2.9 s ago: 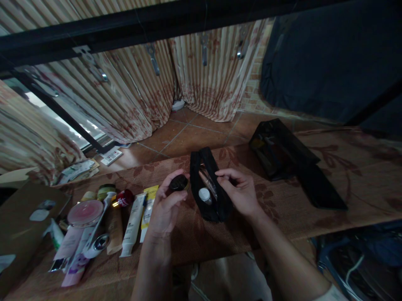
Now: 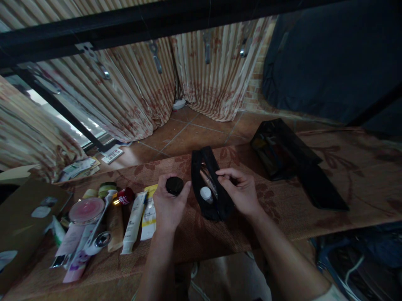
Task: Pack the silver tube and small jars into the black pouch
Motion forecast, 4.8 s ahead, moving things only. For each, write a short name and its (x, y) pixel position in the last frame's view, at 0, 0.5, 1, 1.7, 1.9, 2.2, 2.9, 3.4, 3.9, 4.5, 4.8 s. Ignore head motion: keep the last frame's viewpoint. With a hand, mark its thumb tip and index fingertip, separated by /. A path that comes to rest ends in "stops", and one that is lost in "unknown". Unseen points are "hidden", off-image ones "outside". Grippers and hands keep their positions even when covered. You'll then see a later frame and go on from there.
round black-lidded jar: (175, 185) (175, 184) (172, 183) (175, 179) (177, 178) (177, 177) (176, 175) (178, 174) (179, 174) (199, 176) (192, 176)
left hand: (189, 183)/(178, 179) (189, 181)/(177, 178) (182, 177)/(175, 173) (183, 182)/(174, 171) (185, 183)/(175, 170) (187, 184)/(176, 169) (181, 176)/(178, 176) (181, 175)/(177, 174) (188, 180)/(177, 166) (205, 178)/(199, 165) (193, 181)/(193, 170)

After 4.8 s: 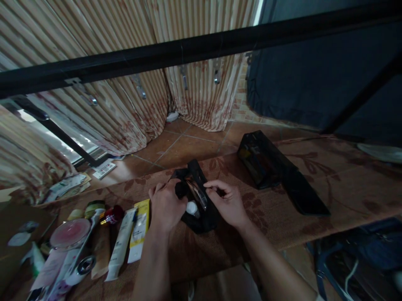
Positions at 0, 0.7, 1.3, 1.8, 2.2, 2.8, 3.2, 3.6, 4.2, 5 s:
yellow tube with white cap: (139, 230) (139, 230) (139, 230) (139, 230) (139, 230) (139, 230) (139, 230) (139, 230) (148, 221) (148, 215)
left hand: (181, 195)/(182, 184) (181, 195)/(188, 188) (196, 213)/(199, 206) (191, 220)/(192, 211) (187, 213)/(192, 205) (155, 192)/(160, 188) (140, 220)/(139, 225) (147, 226)/(144, 219) (155, 218)/(148, 205) unknown

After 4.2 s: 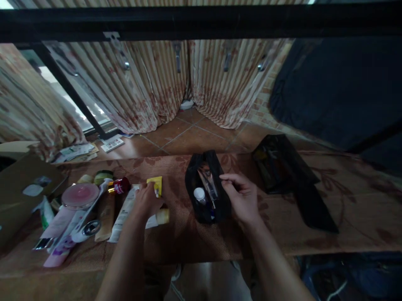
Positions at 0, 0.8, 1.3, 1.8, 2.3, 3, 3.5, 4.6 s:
small pale yellow jar: (163, 217) (163, 217) (163, 217) (163, 217) (169, 200) (185, 179) (188, 176) (171, 195)
yellow tube with white cap: (153, 199) (155, 193) (157, 189) (147, 198) stops

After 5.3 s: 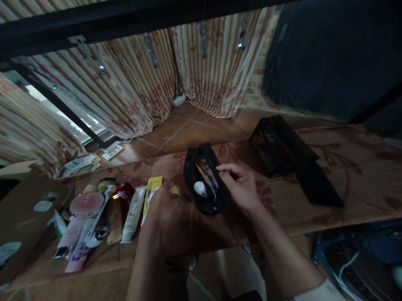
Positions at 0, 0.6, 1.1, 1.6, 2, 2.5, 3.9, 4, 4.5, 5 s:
small pale yellow jar: (175, 191) (174, 190) (173, 179) (177, 177) stops
left hand: (177, 197)/(179, 190) (176, 195)/(177, 189) (177, 183)/(173, 172) (180, 182)/(177, 170) (181, 181)/(177, 169) stops

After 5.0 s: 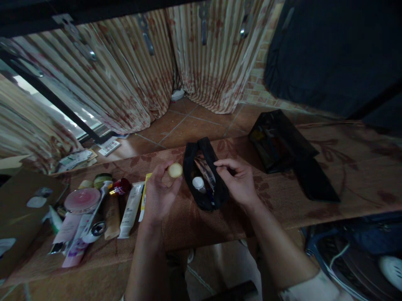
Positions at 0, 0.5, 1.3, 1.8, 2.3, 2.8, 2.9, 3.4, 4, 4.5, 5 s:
small pale yellow jar: (175, 171) (175, 171) (172, 169) (193, 164) (194, 162) (201, 158) (201, 158) (201, 158) (201, 158) (201, 158) hidden
left hand: (181, 175)/(175, 165) (181, 176)/(176, 165) (181, 176)/(171, 161) (195, 170)/(192, 157) (193, 164)/(193, 154) (188, 162)/(187, 160) (189, 162)/(188, 160) (192, 169)/(182, 152) (194, 184)/(200, 186) (192, 169)/(187, 165) (193, 170)/(190, 163)
right hand: (218, 169)/(213, 168) (218, 169)/(213, 168) (218, 168)/(213, 168) (219, 168)/(213, 168) (220, 169)/(214, 167) (219, 167)/(214, 167) (218, 167)/(214, 165) (217, 169)/(214, 165) (219, 168)/(216, 165) (218, 166)/(218, 158) (216, 166)/(212, 161)

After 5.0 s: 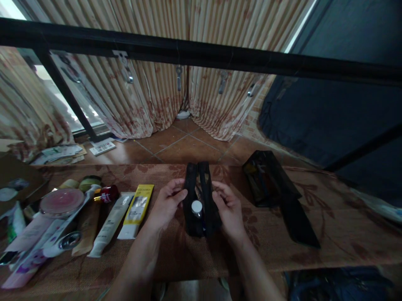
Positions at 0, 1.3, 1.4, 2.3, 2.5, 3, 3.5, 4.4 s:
left hand: (191, 191)/(189, 184) (182, 200)/(185, 209) (182, 199)/(183, 209) (178, 209)/(189, 205) (178, 210)/(185, 213) (178, 211)/(186, 208) (179, 207)/(181, 209) (173, 207)/(176, 208)

